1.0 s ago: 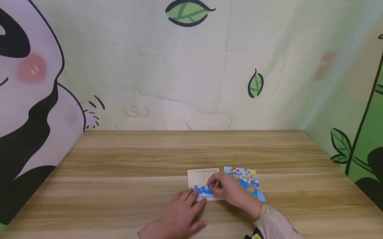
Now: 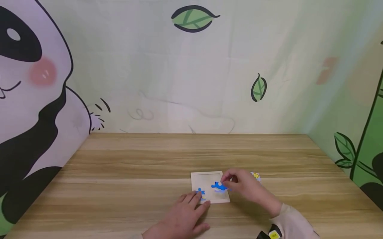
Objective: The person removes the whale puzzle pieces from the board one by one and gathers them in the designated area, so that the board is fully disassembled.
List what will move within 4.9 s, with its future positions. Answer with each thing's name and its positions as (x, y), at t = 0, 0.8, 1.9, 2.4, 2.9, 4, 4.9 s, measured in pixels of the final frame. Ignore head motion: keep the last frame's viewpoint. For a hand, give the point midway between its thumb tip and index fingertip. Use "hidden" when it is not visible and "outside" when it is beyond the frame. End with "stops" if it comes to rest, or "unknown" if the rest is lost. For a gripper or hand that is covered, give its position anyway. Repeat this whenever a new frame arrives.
blue whale puzzle edge piece: (220, 187) (240, 190) (249, 199) stops
right hand: (218, 178) (235, 180) (243, 188) (242, 188) (238, 185) (220, 181) (213, 183)

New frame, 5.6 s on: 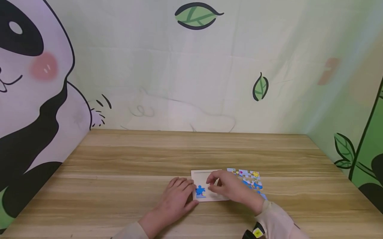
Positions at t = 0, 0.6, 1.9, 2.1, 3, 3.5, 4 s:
blue whale puzzle corner piece: (200, 192) (200, 191) (199, 191) (200, 191) (208, 183) (223, 181) (232, 188)
right hand: (204, 181) (198, 182) (198, 182) (199, 181) (206, 174) (217, 171) (224, 176)

